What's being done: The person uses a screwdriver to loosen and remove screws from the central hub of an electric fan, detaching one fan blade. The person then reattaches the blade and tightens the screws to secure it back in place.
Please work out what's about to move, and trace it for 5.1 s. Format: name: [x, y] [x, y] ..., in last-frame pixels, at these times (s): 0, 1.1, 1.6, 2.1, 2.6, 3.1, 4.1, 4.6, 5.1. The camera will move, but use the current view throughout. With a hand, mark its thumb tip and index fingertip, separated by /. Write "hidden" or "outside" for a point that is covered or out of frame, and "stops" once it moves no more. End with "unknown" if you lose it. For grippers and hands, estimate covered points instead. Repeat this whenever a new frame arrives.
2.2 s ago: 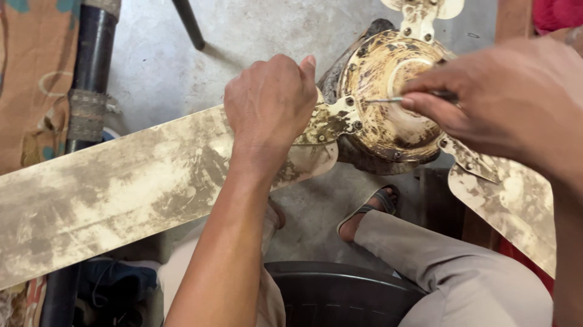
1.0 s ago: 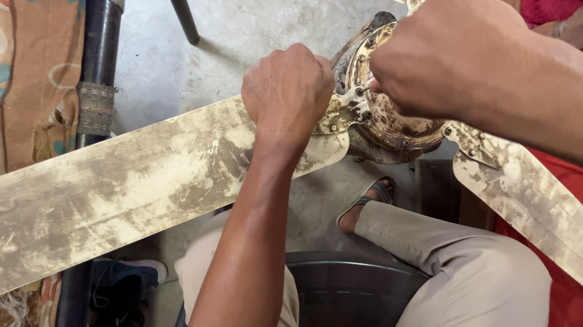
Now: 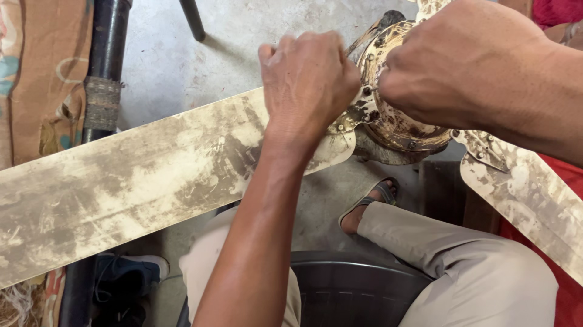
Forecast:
clear green-handled screwdriver: hidden [421, 71] [422, 67] [419, 65] [431, 61] [421, 64] [425, 62] [435, 58] [430, 57]
small dark metal screw: [367, 91] hidden [368, 87] [372, 88] [376, 88] [374, 88] [371, 88] [382, 83] [381, 83]
left hand: [337, 55]/[332, 78] [369, 95]/[367, 88] [347, 76]/[348, 54] [382, 85]/[380, 80] [355, 93]/[357, 76] [360, 94]/[360, 89] [350, 81]/[343, 79] [346, 72]/[349, 74] [350, 79]/[345, 79]
right hand: [417, 81]/[441, 77] [420, 73]/[442, 54] [417, 70]/[449, 32] [437, 61]/[451, 42] [459, 48]/[481, 25] [449, 61]/[462, 35] [437, 51]/[465, 26] [466, 42]/[481, 24] [435, 53]/[456, 33]

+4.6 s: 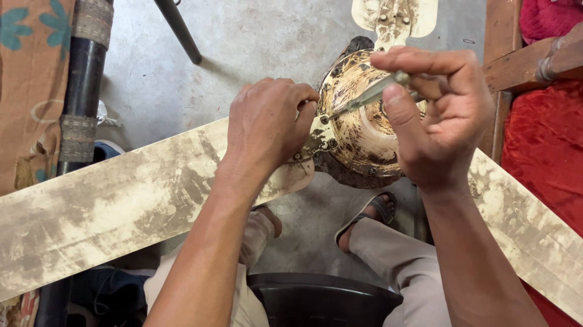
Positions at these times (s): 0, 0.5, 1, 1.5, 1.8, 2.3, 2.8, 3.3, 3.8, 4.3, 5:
clear green-handled screwdriver: [366, 97] [363, 95] [358, 94] [364, 93] [360, 100] [366, 92] [352, 107] [353, 100] [356, 100] [364, 93] [362, 96]
left hand: [308, 101]/[313, 101] [314, 107]/[312, 105] [334, 129]/[332, 110] [335, 123]/[330, 114] [336, 122]/[330, 112] [341, 120]/[340, 100] [338, 123]/[335, 107] [340, 124]/[338, 103] [336, 128]/[333, 114] [297, 93]/[292, 83] [308, 106]/[304, 103]
right hand: [389, 85]/[409, 64] [366, 92]/[386, 73] [362, 97]/[375, 71] [361, 98]/[383, 79] [365, 90]/[389, 77] [378, 85]/[391, 64] [358, 99]/[381, 83] [358, 99]/[373, 87] [362, 98]/[379, 95] [378, 91]/[390, 74] [373, 93]/[403, 71]

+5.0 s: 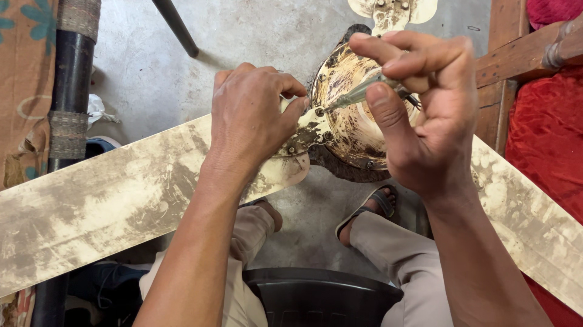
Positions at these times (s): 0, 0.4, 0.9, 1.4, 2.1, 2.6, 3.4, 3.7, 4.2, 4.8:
right hand: [370, 90]/[404, 65] [366, 93]/[404, 76] [374, 84]/[403, 76] [371, 83]/[410, 73] [350, 95]/[403, 73] [347, 101]/[399, 76] [347, 95]/[395, 66] [358, 80]/[393, 66] [348, 92]/[396, 66] [341, 106]/[389, 74]

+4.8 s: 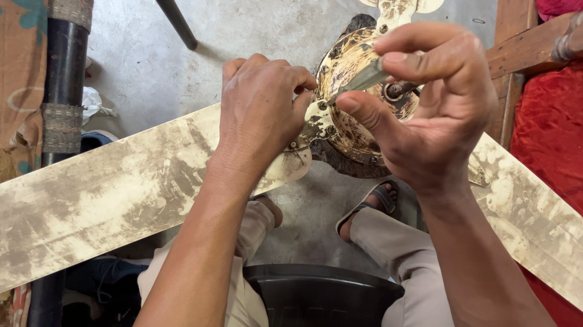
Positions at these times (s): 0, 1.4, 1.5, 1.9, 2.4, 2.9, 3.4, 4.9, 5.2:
clear green-handled screwdriver: [360, 82] [366, 82] [366, 83] [364, 75] [366, 81] [365, 79] [369, 74] [364, 78] [366, 87]
left hand: [311, 91]/[311, 89] [309, 93]/[310, 92] [310, 92]/[311, 92] [311, 89]/[313, 90] [312, 106]/[320, 98] [316, 111]/[319, 102] [319, 111]/[324, 99] [327, 110]/[325, 100] [326, 114]/[324, 94]
right hand: [350, 101]/[400, 67] [380, 70]/[422, 64] [381, 76]/[426, 66] [366, 74]/[416, 51] [368, 87]/[422, 52] [372, 72]/[412, 64] [376, 65]/[422, 57] [358, 82]/[409, 66] [369, 95]/[416, 65]

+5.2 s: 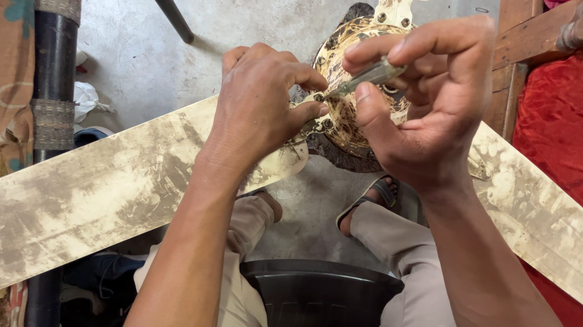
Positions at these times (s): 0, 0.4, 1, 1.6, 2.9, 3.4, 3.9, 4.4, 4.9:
clear green-handled screwdriver: [363, 80] [363, 72] [373, 64] [378, 67] [420, 68] [416, 73] [424, 93] [401, 91] [456, 65]
small dark metal screw: [319, 97] [321, 98] [321, 95] [320, 93] [318, 59] [318, 62] [321, 61] [321, 67] [297, 26]
left hand: [323, 109]/[321, 89] [320, 106]/[321, 92] [320, 102]/[323, 93] [323, 105]/[329, 87] [317, 68]/[324, 44] [317, 71]/[324, 48] [316, 74]/[319, 60] [322, 77]/[317, 66] [285, 34]/[291, 31]
right hand: [366, 88]/[414, 56] [358, 69]/[414, 46] [355, 69]/[427, 37] [379, 63]/[412, 41] [492, 49]/[505, 47] [482, 52]/[493, 47] [477, 44]/[490, 45] [449, 54]/[455, 52] [529, 49]/[535, 37]

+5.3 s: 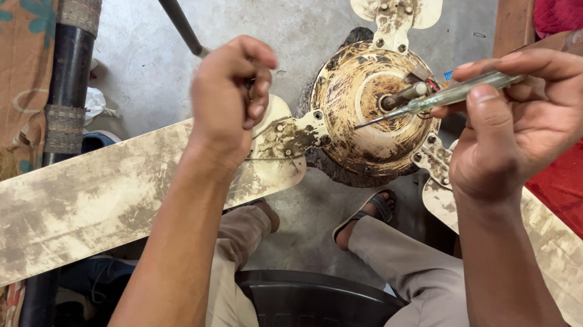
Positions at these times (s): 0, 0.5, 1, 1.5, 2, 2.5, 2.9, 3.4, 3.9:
clear green-handled screwdriver: [435, 100] [430, 102] [398, 108] [399, 105] [410, 102] [396, 111] [386, 112] [379, 119] [375, 123]
small dark metal screw: [324, 140] [324, 140] [324, 140] [324, 140] [324, 140] [324, 140] [340, 143] [337, 141] hidden
left hand: [248, 60]/[269, 62] [273, 59]/[302, 67] [138, 20]/outside [12, 100]/outside [278, 36]/[277, 30] [341, 171]/[335, 95] [338, 155]/[340, 118] [336, 152]/[338, 135] [342, 142]/[340, 138]
right hand: [486, 89]/[507, 76] [479, 80]/[502, 69] [413, 109]/[437, 88] [416, 109]/[439, 93] [430, 100]/[464, 55] [396, 108]/[432, 61] [384, 114]/[417, 66] [375, 121]/[401, 82] [369, 132]/[387, 94]

